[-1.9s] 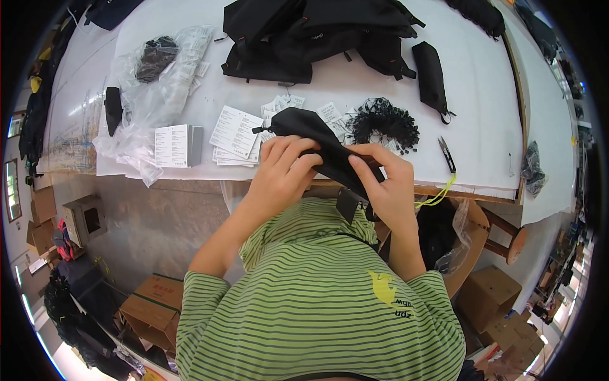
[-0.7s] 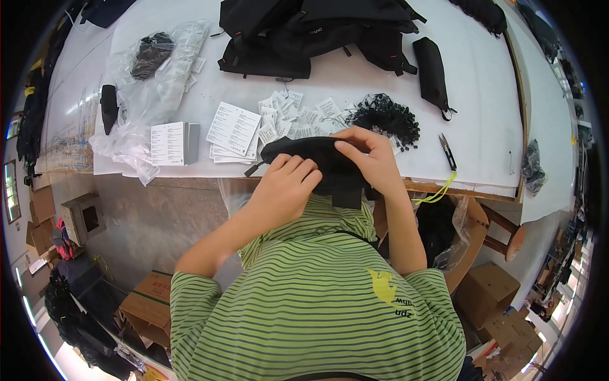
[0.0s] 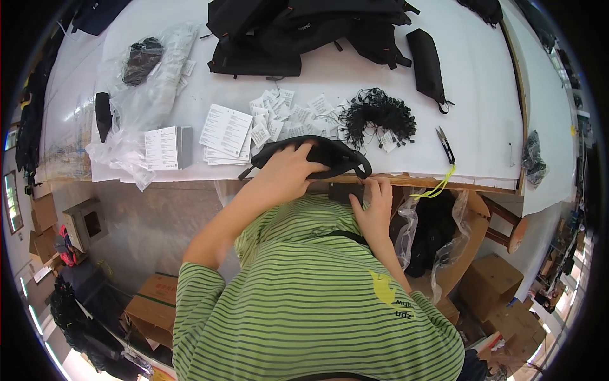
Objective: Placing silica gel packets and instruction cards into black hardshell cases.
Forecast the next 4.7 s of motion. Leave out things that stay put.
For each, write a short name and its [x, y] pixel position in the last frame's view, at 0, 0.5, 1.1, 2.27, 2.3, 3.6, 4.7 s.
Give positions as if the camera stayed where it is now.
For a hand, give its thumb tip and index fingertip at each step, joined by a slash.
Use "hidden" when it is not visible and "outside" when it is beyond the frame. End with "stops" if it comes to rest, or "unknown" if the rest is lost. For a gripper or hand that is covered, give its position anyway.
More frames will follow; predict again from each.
black zippered pouch: [319, 156] [312, 160] [321, 159] [333, 150] [334, 150] [347, 153] [315, 126]
black and white printed tag card: [346, 193] [405, 200] [444, 158] hidden hidden hidden hidden
left hand: [312, 183]/[324, 169] [301, 183]/[307, 170] [313, 182]/[318, 171] [329, 178]/[336, 172] [328, 177]/[336, 170] [336, 162]/[342, 144] [313, 155]/[274, 117]
right hand: [353, 199]/[364, 182] [405, 186]/[404, 182] [443, 159]/[438, 158] [350, 170]/[354, 157] [351, 170]/[355, 157] [364, 171]/[371, 165] [365, 164]/[370, 149]

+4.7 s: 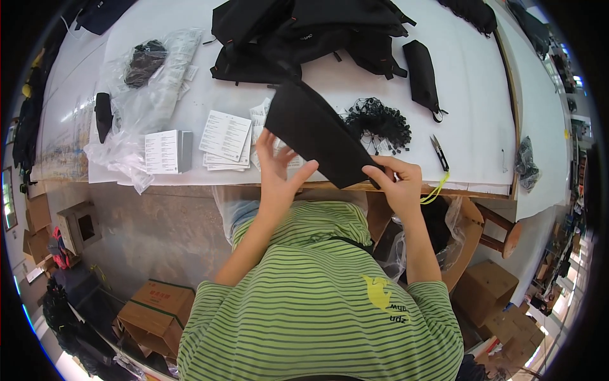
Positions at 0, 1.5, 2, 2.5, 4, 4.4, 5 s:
black zippered pouch: [316, 133] [319, 167] [276, 134] [281, 126] [438, 74] [439, 81] [439, 81]
left hand: [314, 161]/[277, 123] [321, 157]/[325, 148] [269, 116]/[287, 117] [261, 119]/[275, 110] outside outside [194, 139]/[180, 126]
right hand: [364, 170]/[368, 156] [346, 136]/[352, 137] [308, 185]/[316, 184] [321, 179]/[335, 151] [442, 96]/[454, 96] [351, 121]/[354, 115] [346, 120]/[352, 118]

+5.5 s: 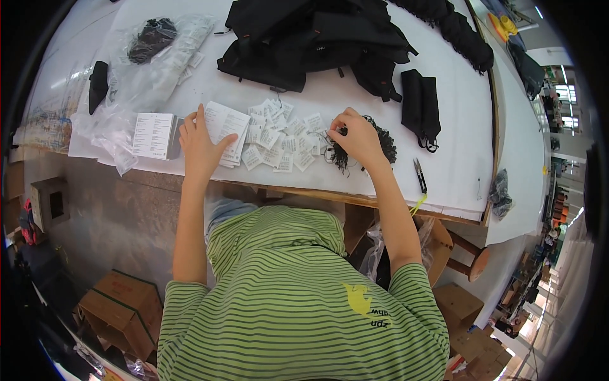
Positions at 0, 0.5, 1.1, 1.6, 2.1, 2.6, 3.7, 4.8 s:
black zippered pouch: [348, 27] [348, 27] [348, 27] [348, 27] [348, 27] [348, 27] [351, 28] [309, 124]
black and white printed tag card: [226, 125] [225, 127] [225, 126] [259, 153] [296, 172] [298, 172] [336, 153] [280, 178]
black tag string fastener: [335, 130] [397, 102] [390, 137] [365, 158] [326, 162] [322, 162] [347, 157] [298, 166]
left hand: [231, 137]/[201, 107] [218, 134]/[198, 115] [217, 129]/[196, 112] [258, 149]/[247, 131] [308, 175]/[307, 165] [307, 175]/[312, 163] [309, 52]/[299, 46] [263, 158]/[261, 155]
right hand: [332, 133]/[337, 131] [390, 105]/[391, 101] [394, 137]/[407, 117] [361, 160]/[378, 133] [324, 172]/[336, 142] [325, 166]/[329, 157] [347, 160]/[346, 159] [318, 167]/[317, 155]

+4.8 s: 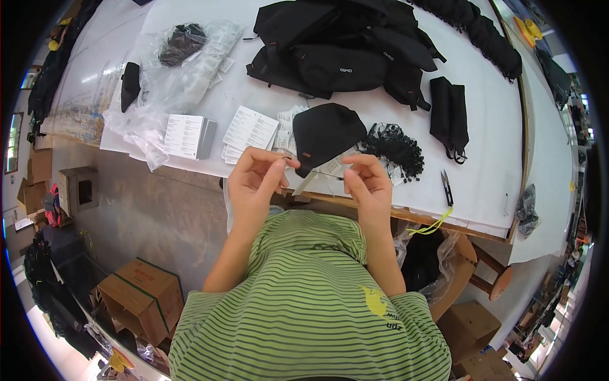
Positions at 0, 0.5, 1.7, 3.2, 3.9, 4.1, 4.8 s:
black zippered pouch: [327, 133] [332, 135] [338, 139] [361, 148] [367, 141] [365, 144] [343, 150]
black and white printed tag card: [304, 184] [344, 188] [342, 186] hidden [407, 170] [413, 172] [427, 203]
black tag string fastener: [322, 172] [336, 173] [339, 192] hidden hidden hidden [407, 179]
left hand: [287, 163]/[286, 160] [321, 184]/[318, 180] [331, 187]/[327, 182] [332, 152]/[337, 141] [342, 146]/[343, 135] [343, 146]/[342, 138] [329, 161]/[331, 147]
right hand: [342, 175]/[341, 163] [350, 176]/[353, 169] [340, 189]/[343, 189] [414, 182]/[415, 180] [411, 178]/[413, 164] [423, 181]/[423, 169] [449, 202]/[422, 189]

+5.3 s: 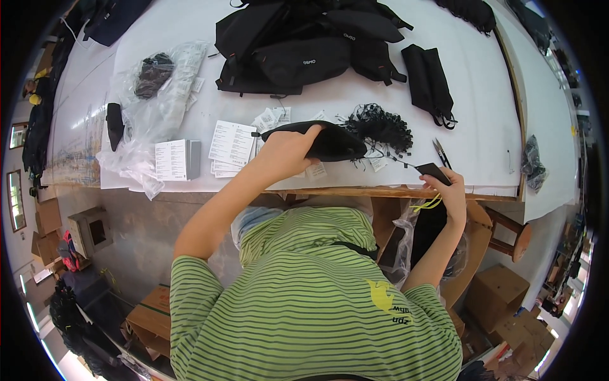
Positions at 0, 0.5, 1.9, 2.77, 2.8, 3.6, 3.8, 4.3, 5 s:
black zippered pouch: [322, 141] [351, 154] [355, 165] [351, 168] [350, 168] [366, 171] [364, 168] [282, 134] [291, 154]
black and white printed tag card: [433, 174] [454, 149] [362, 164] hidden hidden hidden hidden hidden hidden
black tag string fastener: [400, 163] [412, 154] hidden hidden hidden hidden hidden hidden hidden
left hand: [315, 160]/[321, 128] [331, 169]/[338, 159] [353, 184]/[355, 167] [306, 129]/[304, 119] [306, 128]/[303, 119] [347, 168]/[350, 157] [345, 162]/[350, 150] [292, 138]/[290, 126] [299, 139]/[306, 133]
right hand: [424, 178]/[425, 175] [454, 147]/[446, 144] [372, 174]/[378, 169] [375, 185]/[386, 180] [375, 184]/[386, 180] [386, 180]/[392, 162] [389, 176]/[392, 162] [345, 151]/[336, 146] [324, 118]/[330, 113]

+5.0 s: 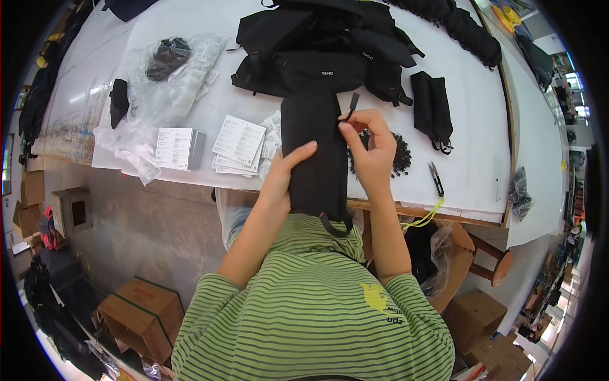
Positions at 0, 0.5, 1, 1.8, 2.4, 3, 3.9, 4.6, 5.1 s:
black zippered pouch: [315, 154] [278, 129] [309, 143] [329, 149] [456, 113] stops
black and white printed tag card: [239, 140] [239, 140] [239, 140] [239, 140] [239, 141] [228, 131] [290, 154] [298, 142] [317, 160]
black tag string fastener: hidden hidden hidden hidden hidden [330, 129] [420, 129] [397, 156] [375, 156]
left hand: [312, 144]/[316, 140] [273, 118]/[285, 118] [307, 148]/[309, 137] [290, 140]/[288, 137] [257, 157]/[241, 137] [235, 146]/[233, 138] [287, 175]/[291, 170] [299, 149]/[302, 136] [317, 152]/[317, 136]
right hand: [340, 127]/[346, 124] [311, 185]/[314, 177] [332, 179]/[344, 151] [365, 170]/[372, 148] [453, 129]/[457, 129] [333, 136]/[338, 132] [407, 130]/[410, 127] [414, 154]/[411, 159] [378, 156]/[377, 158]

